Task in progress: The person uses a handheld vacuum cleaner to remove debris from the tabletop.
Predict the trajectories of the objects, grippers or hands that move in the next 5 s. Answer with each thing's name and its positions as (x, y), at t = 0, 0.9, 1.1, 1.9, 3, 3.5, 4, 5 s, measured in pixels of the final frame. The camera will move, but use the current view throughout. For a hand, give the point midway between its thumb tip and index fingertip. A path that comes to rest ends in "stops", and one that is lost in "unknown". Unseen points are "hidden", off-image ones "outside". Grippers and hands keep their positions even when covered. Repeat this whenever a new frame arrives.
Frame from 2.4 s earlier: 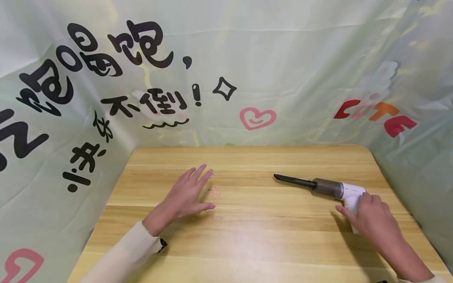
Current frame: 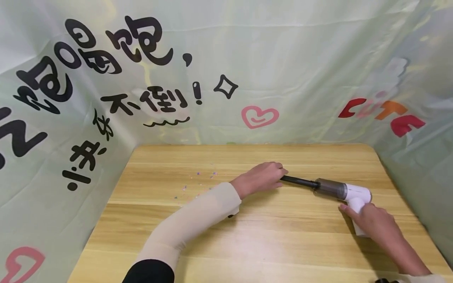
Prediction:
white handheld vacuum cleaner with black nozzle: (339, 190) (340, 190) (338, 190) (336, 185) (309, 168) (300, 169) (293, 168) (281, 163)
left hand: (289, 181) (293, 185) (292, 185) (291, 191) (271, 180) (265, 182) (260, 182) (251, 176)
right hand: (360, 215) (359, 215) (359, 214) (359, 204) (337, 186) (329, 185) (321, 183) (309, 180)

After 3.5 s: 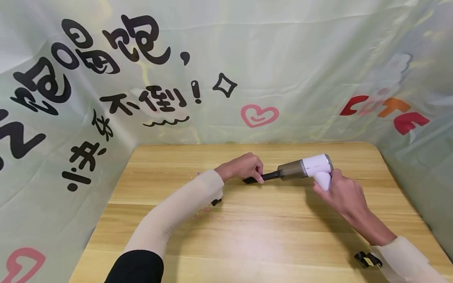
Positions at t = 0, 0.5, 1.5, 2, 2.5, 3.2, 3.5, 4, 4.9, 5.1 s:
white handheld vacuum cleaner with black nozzle: (299, 169) (292, 168) (283, 164) (277, 163) (276, 157) (272, 150) (269, 149) (262, 148) (257, 150) (258, 151)
left hand: (265, 181) (260, 181) (252, 176) (247, 173) (248, 167) (247, 160) (244, 158) (237, 159) (232, 162) (232, 163)
right hand: (330, 185) (322, 182) (310, 179) (304, 177) (302, 172) (297, 164) (294, 162) (286, 160) (282, 161) (282, 162)

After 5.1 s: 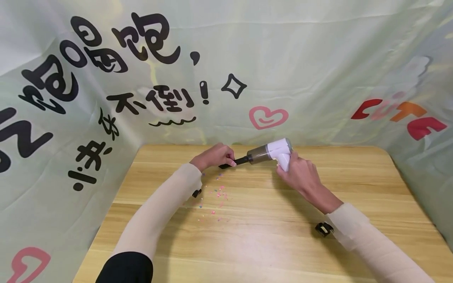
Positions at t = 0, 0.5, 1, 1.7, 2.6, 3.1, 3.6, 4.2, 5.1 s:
white handheld vacuum cleaner with black nozzle: (265, 153) (268, 155) (270, 158) (268, 160) (271, 164) (272, 166) (275, 168) (277, 171) (279, 175)
left hand: (239, 165) (241, 169) (242, 171) (240, 175) (241, 179) (242, 182) (244, 185) (246, 188) (247, 192)
right hand: (291, 165) (294, 168) (297, 170) (296, 172) (298, 177) (300, 178) (304, 180) (307, 183) (309, 187)

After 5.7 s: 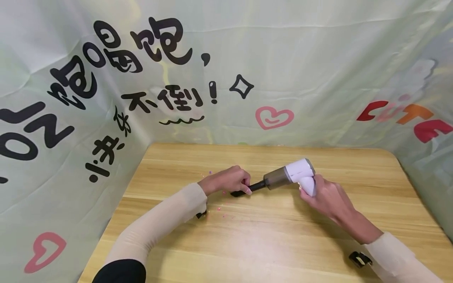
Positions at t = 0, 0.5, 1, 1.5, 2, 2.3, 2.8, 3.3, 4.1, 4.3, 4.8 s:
white handheld vacuum cleaner with black nozzle: (284, 175) (288, 181) (292, 188) (295, 193) (296, 198) (294, 201) (291, 203) (286, 205) (285, 194) (285, 192) (280, 187)
left hand: (253, 193) (255, 199) (258, 205) (260, 210) (260, 213) (257, 214) (254, 217) (249, 218) (250, 206) (250, 203) (246, 201)
right hand: (314, 188) (318, 194) (325, 200) (329, 207) (329, 214) (326, 217) (324, 219) (318, 222) (316, 213) (315, 211) (309, 203)

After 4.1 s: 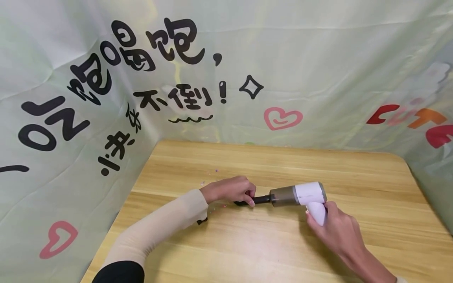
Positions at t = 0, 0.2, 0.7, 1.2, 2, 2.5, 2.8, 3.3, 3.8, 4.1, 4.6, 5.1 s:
white handheld vacuum cleaner with black nozzle: (292, 195) (292, 193) (286, 188) (281, 188) (280, 189) (283, 192) (284, 195) (286, 200) (282, 195) (279, 191) (271, 186) (267, 186)
left hand: (256, 205) (256, 203) (252, 200) (248, 201) (248, 208) (250, 213) (252, 216) (252, 220) (247, 211) (245, 206) (239, 201) (235, 203)
right hand: (323, 214) (322, 212) (315, 205) (310, 202) (311, 201) (314, 203) (316, 206) (317, 211) (312, 210) (308, 205) (299, 199) (295, 198)

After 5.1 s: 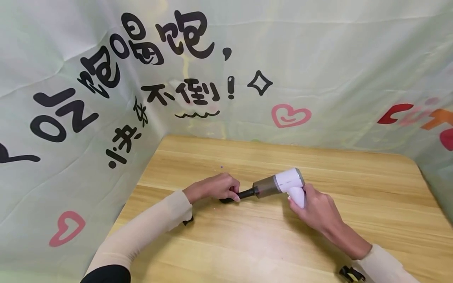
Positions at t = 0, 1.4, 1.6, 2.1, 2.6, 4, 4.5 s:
white handheld vacuum cleaner with black nozzle: (273, 184) (272, 184) (273, 182) (279, 178) (286, 174) stops
left hand: (241, 200) (239, 200) (241, 198) (248, 192) (254, 187) stops
right hand: (302, 197) (300, 197) (301, 195) (308, 191) (317, 187) stops

